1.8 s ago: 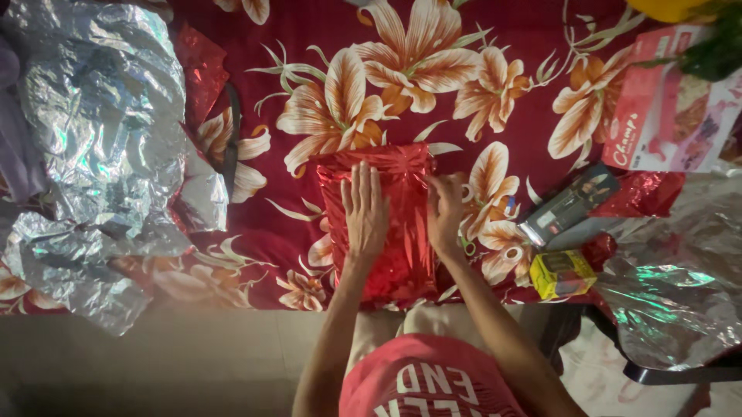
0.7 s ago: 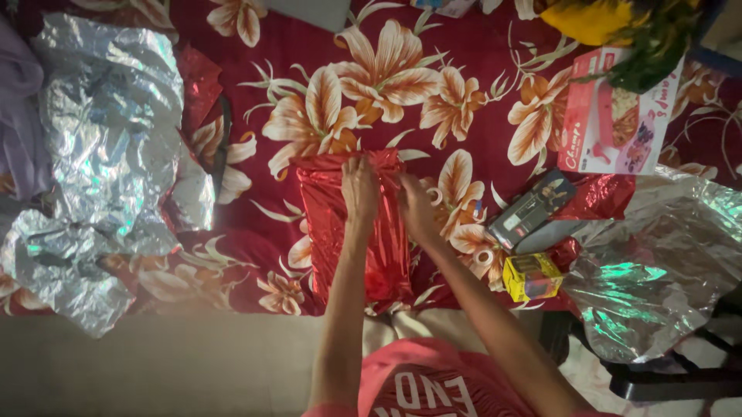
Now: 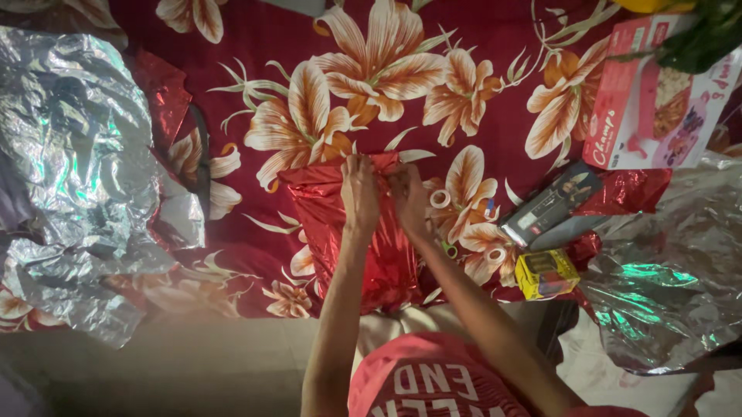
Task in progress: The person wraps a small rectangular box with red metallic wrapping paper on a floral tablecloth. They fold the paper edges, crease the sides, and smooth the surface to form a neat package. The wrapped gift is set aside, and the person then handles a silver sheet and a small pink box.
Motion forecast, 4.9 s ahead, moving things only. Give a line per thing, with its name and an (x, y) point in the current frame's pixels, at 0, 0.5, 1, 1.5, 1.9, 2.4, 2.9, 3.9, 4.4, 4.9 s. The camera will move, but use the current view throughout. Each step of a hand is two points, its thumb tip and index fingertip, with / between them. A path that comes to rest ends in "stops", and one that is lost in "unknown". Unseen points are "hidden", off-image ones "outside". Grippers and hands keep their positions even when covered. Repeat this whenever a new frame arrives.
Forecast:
red foil-wrapped gift box: (357, 232) (354, 232) (353, 233) (353, 233) (353, 227) (364, 225) (366, 219) stops
left hand: (368, 178)/(368, 162) (370, 183)/(369, 177) (367, 178)/(365, 174) (347, 177)/(349, 174) (342, 165)/(350, 159) (381, 143)/(388, 132) (388, 124)/(386, 119) (392, 125)/(388, 119) (392, 112)/(387, 114) (391, 118)/(387, 113)
right hand: (394, 177)/(394, 171) (386, 172)/(384, 180) (384, 172)/(384, 179) (386, 170)/(381, 171) (413, 149)/(409, 139) (408, 165)/(411, 164) (410, 147)/(414, 148) (401, 147)/(400, 140) (399, 148)/(397, 143) (391, 133)/(392, 126)

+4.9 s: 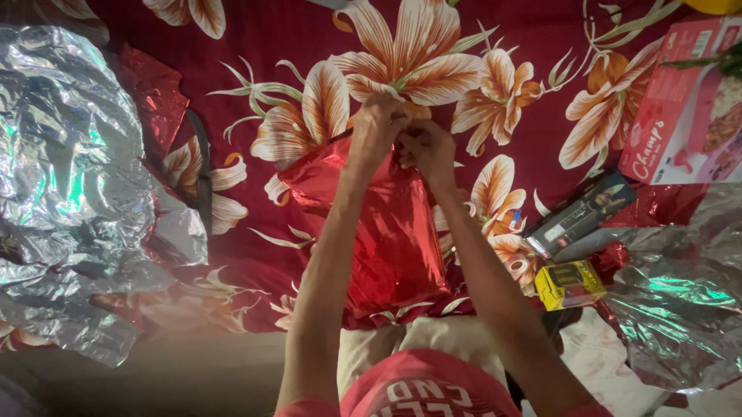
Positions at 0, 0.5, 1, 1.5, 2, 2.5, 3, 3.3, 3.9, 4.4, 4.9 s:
left hand: (406, 119)/(402, 114) (397, 121)/(405, 112) (387, 150)/(394, 142) (300, 171)/(270, 152) (308, 157)/(302, 158) (317, 171)/(320, 151) (306, 158)/(318, 150) (323, 182)/(325, 165) (331, 198)/(330, 186) stops
right hand: (405, 135)/(406, 127) (405, 134)/(406, 132) (403, 142)/(401, 133) (396, 143)/(407, 129) (391, 143)/(385, 138) (390, 148)/(386, 143) (388, 149)/(377, 134) (396, 145)/(386, 143) (397, 170)/(389, 158) (396, 181)/(386, 175) (390, 180)/(381, 174)

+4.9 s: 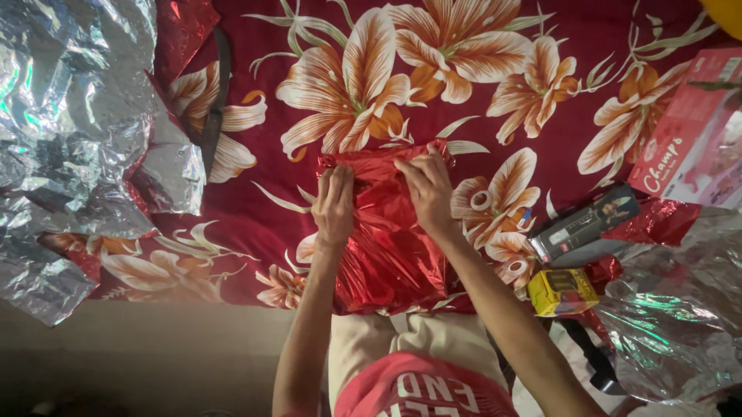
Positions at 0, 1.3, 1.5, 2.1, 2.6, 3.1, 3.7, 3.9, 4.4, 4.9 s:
left hand: (344, 183)/(346, 166) (317, 169)/(323, 167) (312, 176)/(319, 172) (313, 204)/(319, 185) (349, 210)/(354, 197) (394, 191)/(391, 180) (386, 202)/(384, 186) (385, 204)/(385, 192) (379, 190)/(383, 177) (373, 176)/(376, 175)
right hand: (404, 171)/(398, 164) (399, 189)/(390, 186) (396, 191)/(386, 185) (394, 189)/(386, 185) (400, 190)/(392, 185) (396, 191)/(395, 193) (391, 200)/(396, 184) (397, 199)/(399, 183) (397, 197)/(389, 183) (394, 204)/(378, 187)

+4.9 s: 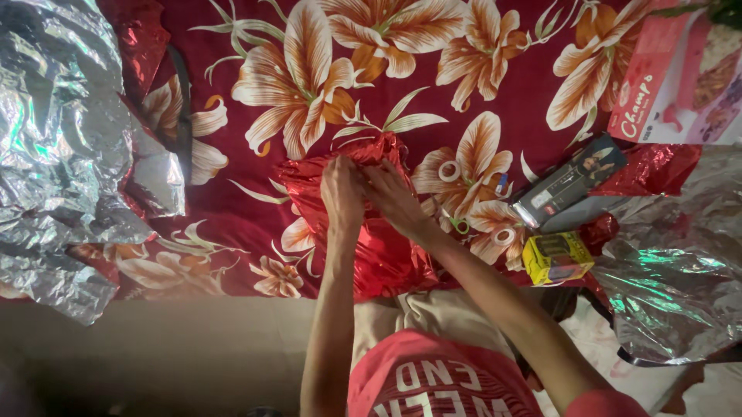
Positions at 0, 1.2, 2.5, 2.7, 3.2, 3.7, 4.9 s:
left hand: (347, 166)/(350, 165) (423, 278)/(433, 261) (418, 278)/(426, 261) (417, 268)/(428, 253) (416, 280)/(420, 275) (374, 191)/(347, 148) (382, 173)/(374, 144)
right hand: (373, 191)/(353, 176) (447, 268)/(445, 257) (445, 287)/(446, 278) (440, 295)/(444, 287) (436, 287)/(435, 268) (410, 185)/(414, 166) (395, 163)/(396, 160)

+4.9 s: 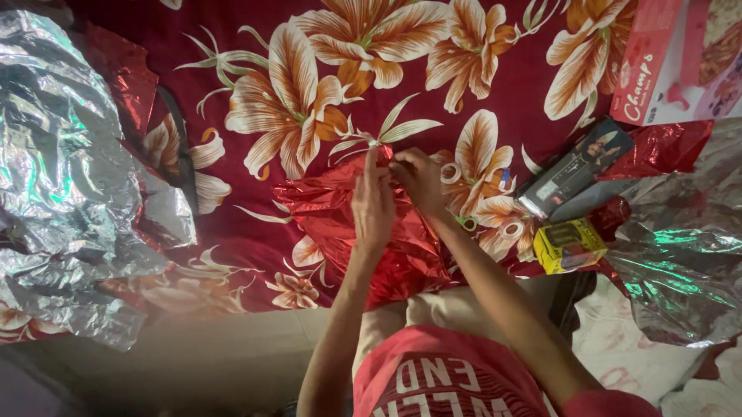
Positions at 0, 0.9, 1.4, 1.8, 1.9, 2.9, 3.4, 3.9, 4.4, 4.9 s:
red foil-wrapped gift box: (366, 229) (363, 234) (361, 231) (360, 231) (360, 230) (361, 224) (364, 210) (358, 156) (373, 150) (358, 158)
left hand: (380, 175)/(368, 149) (381, 164)/(386, 169) (375, 171)/(384, 158) (375, 170)/(383, 157) (375, 168)/(380, 151) (374, 153)/(361, 123) (326, 273)/(312, 272) (318, 236)/(315, 223) (331, 250)/(324, 230) (321, 262)/(312, 239)
right hand: (392, 163)/(393, 160) (395, 170)/(399, 167) (395, 177)/(392, 168) (395, 177)/(390, 172) (395, 176)/(391, 172) (394, 166)/(393, 159) (418, 222)/(427, 203) (417, 199)/(424, 189) (460, 191)/(447, 185) (459, 190)/(446, 182)

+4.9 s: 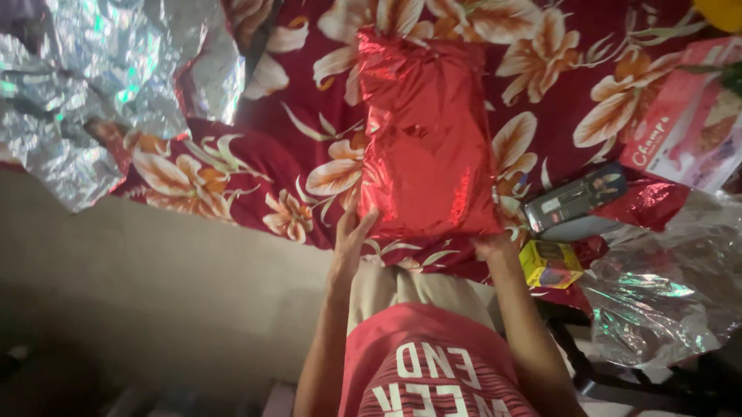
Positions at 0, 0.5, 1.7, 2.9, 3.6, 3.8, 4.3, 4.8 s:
red foil-wrapped gift box: (427, 137) (424, 149) (489, 122) (471, 177) (397, 132) stops
left hand: (377, 211)/(370, 188) (389, 205)/(386, 193) (449, 200)/(449, 153) (440, 165)/(433, 135) (321, 125)/(310, 108) (336, 112)/(325, 97) (330, 110)/(326, 101) (328, 102)/(334, 91)
right hand: (496, 203)/(481, 194) (463, 222)/(454, 207) (467, 207)/(490, 176) (483, 170)/(494, 159) (346, 152)/(352, 103) (344, 156)/(350, 103) (345, 151)/(352, 101) (347, 150)/(351, 101)

